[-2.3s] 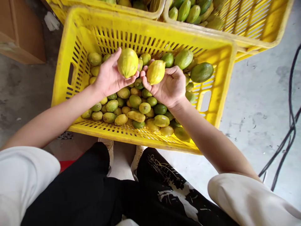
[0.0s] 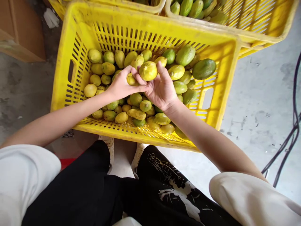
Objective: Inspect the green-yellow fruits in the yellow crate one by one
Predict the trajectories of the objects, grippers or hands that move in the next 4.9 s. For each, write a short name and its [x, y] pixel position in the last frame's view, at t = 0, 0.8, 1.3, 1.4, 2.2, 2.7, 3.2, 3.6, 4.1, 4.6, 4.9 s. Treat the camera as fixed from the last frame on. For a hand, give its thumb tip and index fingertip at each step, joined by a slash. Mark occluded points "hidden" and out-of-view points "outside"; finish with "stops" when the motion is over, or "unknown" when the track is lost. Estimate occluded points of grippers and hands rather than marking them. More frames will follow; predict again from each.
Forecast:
round yellow lemon: [132, 78] [128, 72] [127, 76] [129, 79] [128, 78] [125, 65] [128, 75] [131, 73] [129, 75] [126, 47] outside
oval green-yellow lemon: [148, 71] [156, 64] [158, 68] [156, 69] [155, 76] [160, 74] [150, 74] [156, 74] [148, 76] hidden hidden
left hand: [147, 88]/[136, 76] [127, 60]/[133, 62] [131, 50]/[134, 68] [125, 57]/[133, 70] [135, 69]/[134, 71] [123, 45]/[129, 60] [129, 58]/[134, 65] [138, 63]/[134, 70] [129, 62]/[135, 69] [135, 56]/[138, 39] outside
right hand: [156, 62]/[145, 63] [162, 59]/[160, 53] [165, 56]/[161, 56] [166, 63]/[159, 56] [157, 64]/[153, 64] [156, 63]/[157, 63] [160, 71]/[152, 61] [152, 64]/[152, 66] [147, 79]/[149, 63] unknown

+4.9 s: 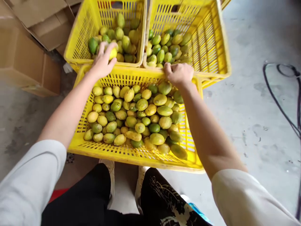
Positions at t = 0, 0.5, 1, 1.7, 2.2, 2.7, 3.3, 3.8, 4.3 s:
round yellow lemon: [112, 53] [116, 61] hidden hidden hidden hidden hidden hidden hidden
pale blemished yellow lemon: hidden hidden hidden hidden hidden hidden hidden [125, 129] [131, 120]
smooth green-yellow lemon: [140, 127] [140, 127] [140, 127] [140, 127] [140, 127] [140, 127] [140, 127] [140, 127] [149, 121]
plump green lemon: [131, 122] [131, 122] [131, 122] [131, 122] [131, 122] [131, 122] [131, 122] [131, 122] [140, 107]
left hand: [122, 61]/[120, 50] [125, 63]/[119, 57] [122, 80]/[127, 62] [128, 109]/[132, 90] [119, 116]/[117, 100] [120, 121]/[127, 112] [120, 123]/[124, 118] [129, 135]/[131, 127] [134, 112]/[132, 119]
right hand: [165, 64]/[164, 70] [167, 66]/[165, 75] [168, 65]/[164, 74] [169, 63]/[165, 73] [157, 79]/[157, 72] [149, 98]/[154, 83] [141, 120]/[141, 100] [141, 140]/[134, 123] [141, 130]/[141, 119]

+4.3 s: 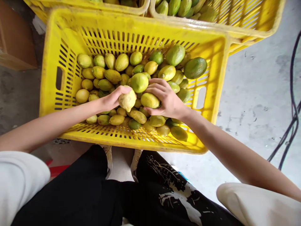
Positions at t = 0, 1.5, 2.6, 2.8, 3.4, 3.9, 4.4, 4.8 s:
pale blemished yellow lemon: [127, 100] [116, 78] [117, 81] [117, 81] [128, 75] [122, 77] [126, 76] [125, 83]
smooth green-yellow lemon: [150, 100] [141, 87] [139, 88] [139, 90] [150, 79] [154, 82] [163, 75] [155, 79]
plump green lemon: [139, 82] [125, 65] stops
left hand: [132, 89]/[129, 98] [113, 52]/[121, 69] [118, 57]/[122, 74] [117, 57]/[123, 75] [118, 66]/[134, 68] [126, 71]/[128, 72] [121, 68]/[131, 68] [121, 72]/[131, 75]
right hand: [140, 111]/[140, 98] [131, 102]/[132, 82] [127, 107]/[132, 84] [129, 107]/[132, 86] [148, 78]/[153, 72] [149, 76]/[148, 72] [161, 64]/[157, 68] [158, 68]/[153, 66]

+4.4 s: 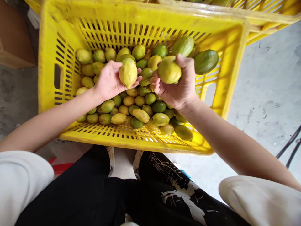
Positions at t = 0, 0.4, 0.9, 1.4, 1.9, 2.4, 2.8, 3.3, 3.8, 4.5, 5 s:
pale blemished yellow lemon: [128, 73] [127, 80] [123, 73] [123, 71] [124, 76] [127, 70] [124, 80] [131, 77] [129, 70] [127, 73] [128, 79]
smooth green-yellow lemon: [169, 71] [160, 76] [165, 72] [158, 72] [160, 77] [161, 71] [162, 80] [160, 79] [162, 70] [158, 74] [160, 78]
left hand: [122, 63]/[133, 64] [122, 69]/[133, 71] [124, 62]/[129, 63] [114, 58]/[128, 60] [126, 64]/[130, 64] [119, 59]/[134, 60] [127, 64]/[131, 69] [131, 62]/[138, 66] [116, 58]/[135, 58] [120, 60]/[135, 60] [131, 70]/[137, 72]
right hand: [167, 59]/[162, 62] [163, 63]/[158, 60] [163, 62]/[162, 59] [173, 61]/[160, 57] [158, 71]/[158, 65] [171, 61]/[163, 59] [158, 68]/[159, 68] [161, 64]/[153, 66] [167, 57]/[155, 54] [175, 65]/[156, 61] [158, 74]/[155, 69]

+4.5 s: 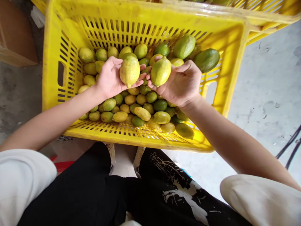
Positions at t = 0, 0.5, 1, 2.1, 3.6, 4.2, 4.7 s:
pale blemished yellow lemon: [130, 71] [130, 77] [131, 71] [130, 78] [129, 73] [133, 71] [130, 74]
smooth green-yellow lemon: [160, 72] [162, 76] [165, 69] [157, 80] [161, 72] [161, 70] [162, 75]
left hand: [123, 58]/[138, 58] [134, 68]/[140, 69] [125, 60]/[138, 64] [132, 68]/[140, 63] [125, 63]/[135, 62] [125, 63]/[137, 61] [124, 58]/[137, 62]
right hand: [178, 62]/[158, 59] [161, 72]/[157, 67] [176, 61]/[166, 58] [153, 73]/[158, 66] [157, 66]/[151, 63] [170, 65]/[160, 58] [159, 60]/[158, 63]

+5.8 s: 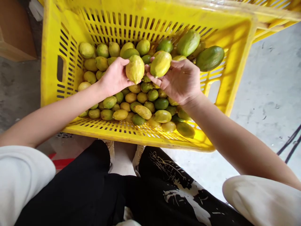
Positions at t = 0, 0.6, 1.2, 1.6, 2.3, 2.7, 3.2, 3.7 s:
pale blemished yellow lemon: [135, 69] [132, 69] [129, 63] [133, 72] [134, 67] [134, 73] [136, 65] [135, 72]
smooth green-yellow lemon: [161, 64] [165, 68] [171, 65] [160, 71] [161, 76] [157, 73] [160, 69] [161, 72]
left hand: [125, 62]/[139, 59] [134, 57]/[137, 57] [125, 53]/[133, 54] [136, 68]/[138, 63] [132, 59]/[136, 57] [134, 68]/[134, 59] [127, 59]/[141, 51] [134, 67]/[139, 59]
right hand: [172, 61]/[167, 54] [168, 54]/[163, 55] [172, 43]/[165, 55] [163, 61]/[161, 57] [158, 62]/[158, 66] [162, 66]/[156, 61] [160, 67]/[159, 55] [151, 71]/[156, 60]

